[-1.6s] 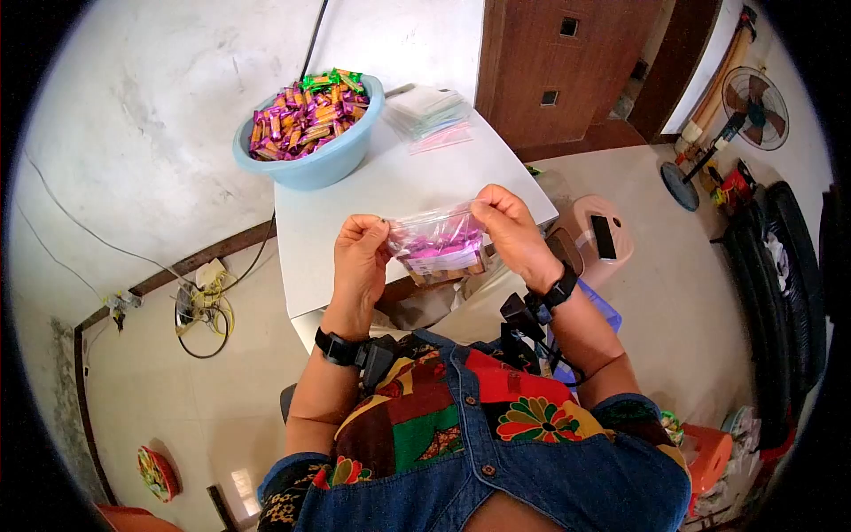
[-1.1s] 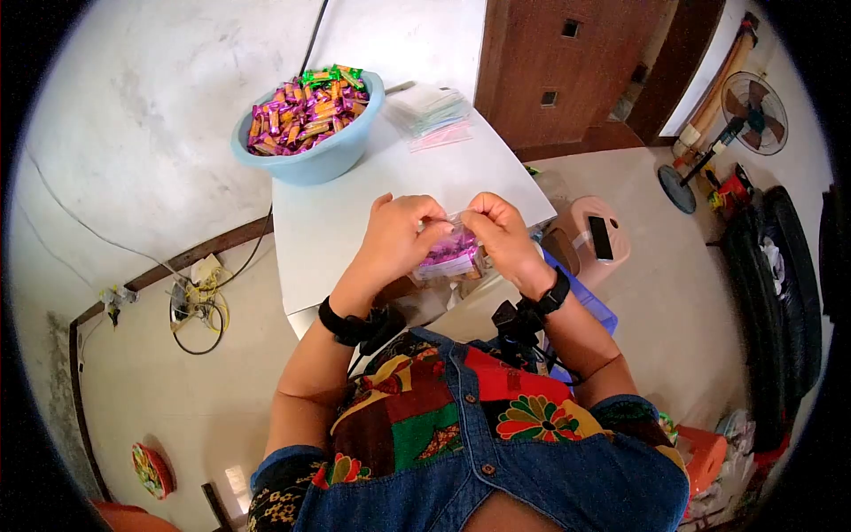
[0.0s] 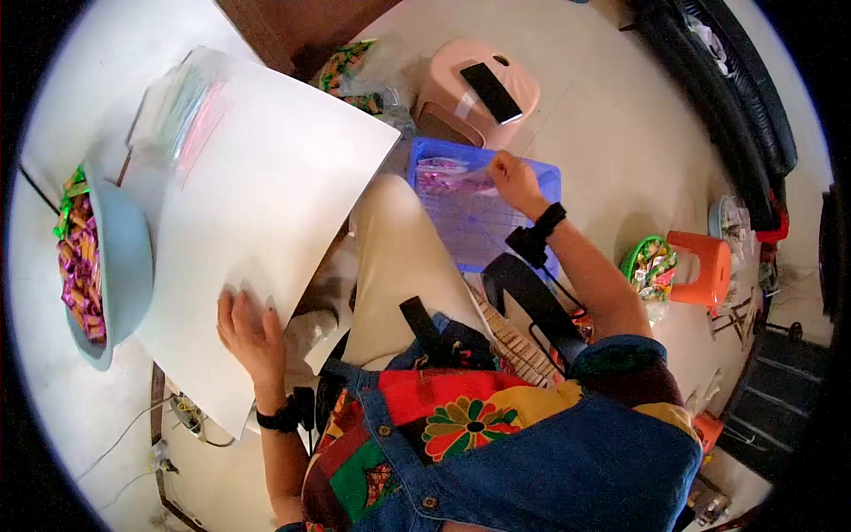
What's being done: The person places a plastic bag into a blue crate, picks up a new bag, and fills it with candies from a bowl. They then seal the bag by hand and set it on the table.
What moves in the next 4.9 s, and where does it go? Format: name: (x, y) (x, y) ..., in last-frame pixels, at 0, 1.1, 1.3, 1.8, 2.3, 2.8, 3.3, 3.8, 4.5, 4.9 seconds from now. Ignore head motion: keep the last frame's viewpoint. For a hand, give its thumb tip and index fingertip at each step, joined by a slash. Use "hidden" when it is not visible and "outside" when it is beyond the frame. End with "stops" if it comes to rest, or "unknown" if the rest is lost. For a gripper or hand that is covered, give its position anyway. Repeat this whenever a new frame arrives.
clear zip bag filled with purple candies: (460, 181) (436, 198) (436, 193) (434, 202) (435, 196) (441, 197) (437, 198) (438, 195) (420, 163) hidden
left hand: (262, 311)/(240, 292) (258, 298)/(235, 284) (258, 300)/(236, 284) (261, 297)/(237, 282) (262, 295)/(236, 284) (262, 295)/(237, 283) (262, 293)/(237, 281) (262, 294)/(237, 282) (273, 292)/(243, 271) (261, 313)/(229, 296)
right hand: (492, 165)/(495, 169) (449, 197)/(449, 194) (450, 192)/(454, 189) (447, 210)/(446, 200) (445, 198)/(448, 202) (452, 203)/(463, 191) (434, 200)/(429, 201) (429, 203)/(422, 205) (433, 112)/(436, 128) (241, 109)/(249, 106)

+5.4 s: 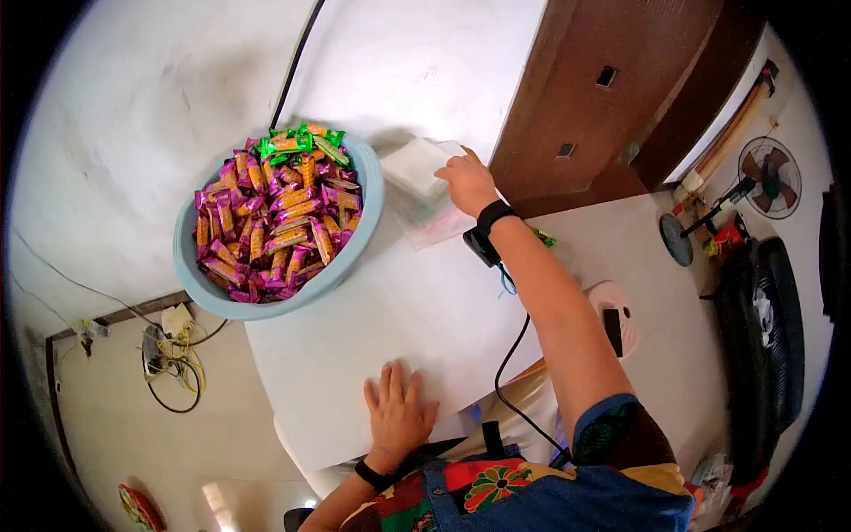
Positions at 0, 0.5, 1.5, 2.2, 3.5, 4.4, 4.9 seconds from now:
empty clear zip bag: (418, 168) (420, 172) (478, 214) (480, 285) stops
purple and orange wrapped candy: hidden hidden hidden hidden (391, 305) (408, 326) (408, 326)
purple and orange wrapped candy: hidden hidden hidden hidden hidden (283, 249) (359, 306)
left hand: (432, 406)/(416, 374) (433, 407)/(417, 376) (433, 403)/(418, 374) (322, 291)/(321, 270) (400, 324)/(393, 317) (282, 268)/(273, 272) (356, 321)/(349, 322)
right hand: (450, 178)/(440, 178) (441, 184)/(443, 185) (473, 244)/(478, 244) (468, 331)/(478, 293) stops

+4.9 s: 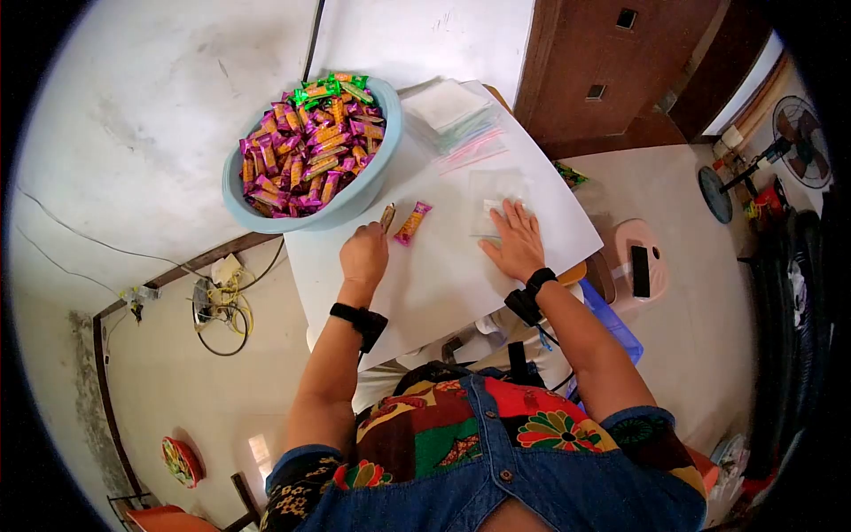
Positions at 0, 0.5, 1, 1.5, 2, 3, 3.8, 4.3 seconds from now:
purple and orange wrapped candy: (386, 221) (407, 225) (410, 223) (400, 232) (395, 230) (396, 229) (388, 226) (390, 253)
left hand: (383, 235)/(377, 236) (399, 250)/(397, 252) (409, 220)/(398, 220) (403, 230)/(398, 210) (386, 251)/(395, 240) (392, 238)/(396, 233) (377, 243)/(385, 241) (372, 252)/(379, 249)

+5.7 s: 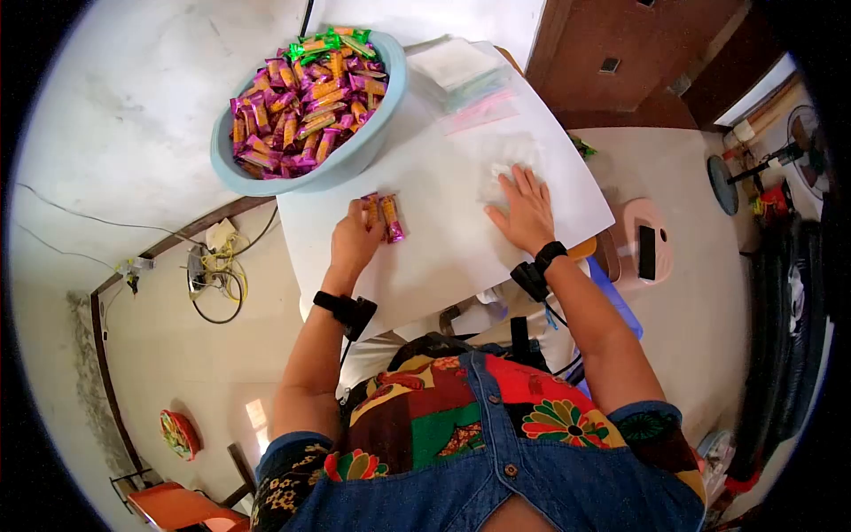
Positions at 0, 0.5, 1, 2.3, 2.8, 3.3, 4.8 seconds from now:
purple and orange wrapped candy: (391, 218) (408, 199) (440, 187) stops
purple and orange wrapped candy: (372, 214) (394, 199) (424, 187) stops
purple and orange wrapped candy: hidden hidden hidden (295, 115) (345, 148) (385, 167) (411, 187)
left hand: (379, 225)/(364, 203) (411, 226)/(415, 202) (397, 175)/(405, 154) (304, 121)/(299, 119) (356, 139)/(352, 143) (402, 163)/(389, 170) (317, 132)/(317, 111)

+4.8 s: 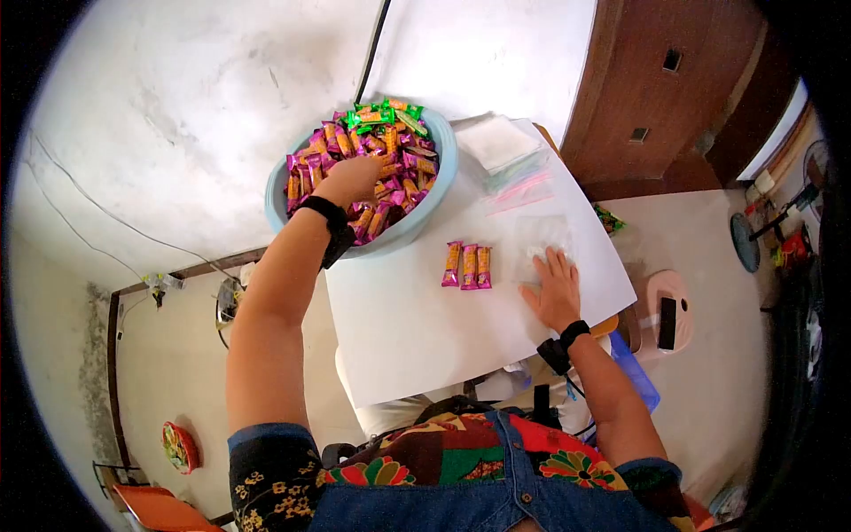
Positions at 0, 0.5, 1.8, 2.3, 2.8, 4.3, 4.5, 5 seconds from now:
purple and orange wrapped candy: hidden (392, 170) (412, 309) (403, 317) (440, 263) (442, 276) stops
purple and orange wrapped candy: hidden hidden hidden hidden hidden (379, 212) (383, 216) (417, 273)
left hand: (369, 202)/(371, 181) (379, 189)/(379, 176) (397, 306)/(387, 299) (397, 322)/(388, 318) (439, 266)/(430, 267) (384, 200)/(377, 204) (389, 209)/(384, 211) (423, 270)/(406, 262)

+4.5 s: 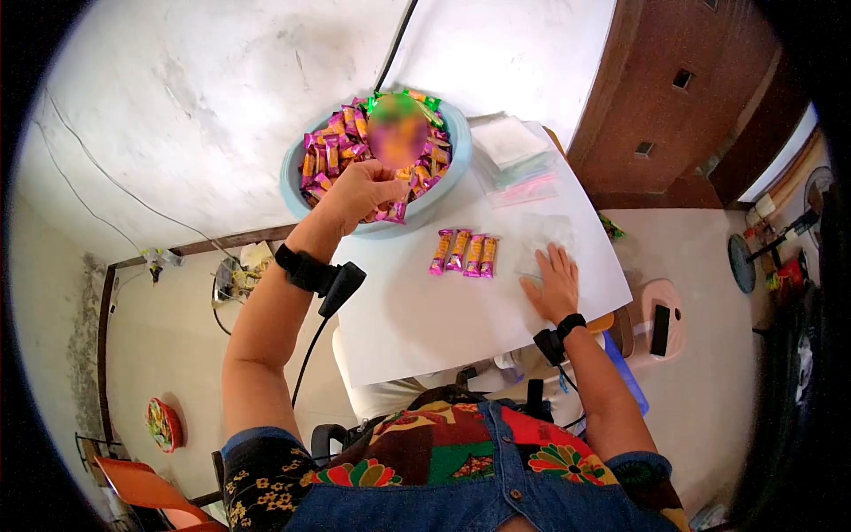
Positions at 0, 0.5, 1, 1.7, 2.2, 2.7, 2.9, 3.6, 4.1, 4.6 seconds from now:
purple and orange wrapped candy: (400, 193) (423, 257) (441, 251) stops
purple and orange wrapped candy: hidden hidden hidden (331, 157) (330, 159) (365, 196) (399, 290) (407, 302) (434, 251) (434, 252)
left hand: (406, 186)/(400, 189) (429, 254)/(412, 246) (447, 252)/(437, 246) (323, 186)/(331, 182) (337, 183)/(336, 180) (363, 214)/(370, 199) (387, 288)/(401, 278) (408, 313)/(397, 300) (437, 258)/(427, 255) (359, 174)/(356, 172)

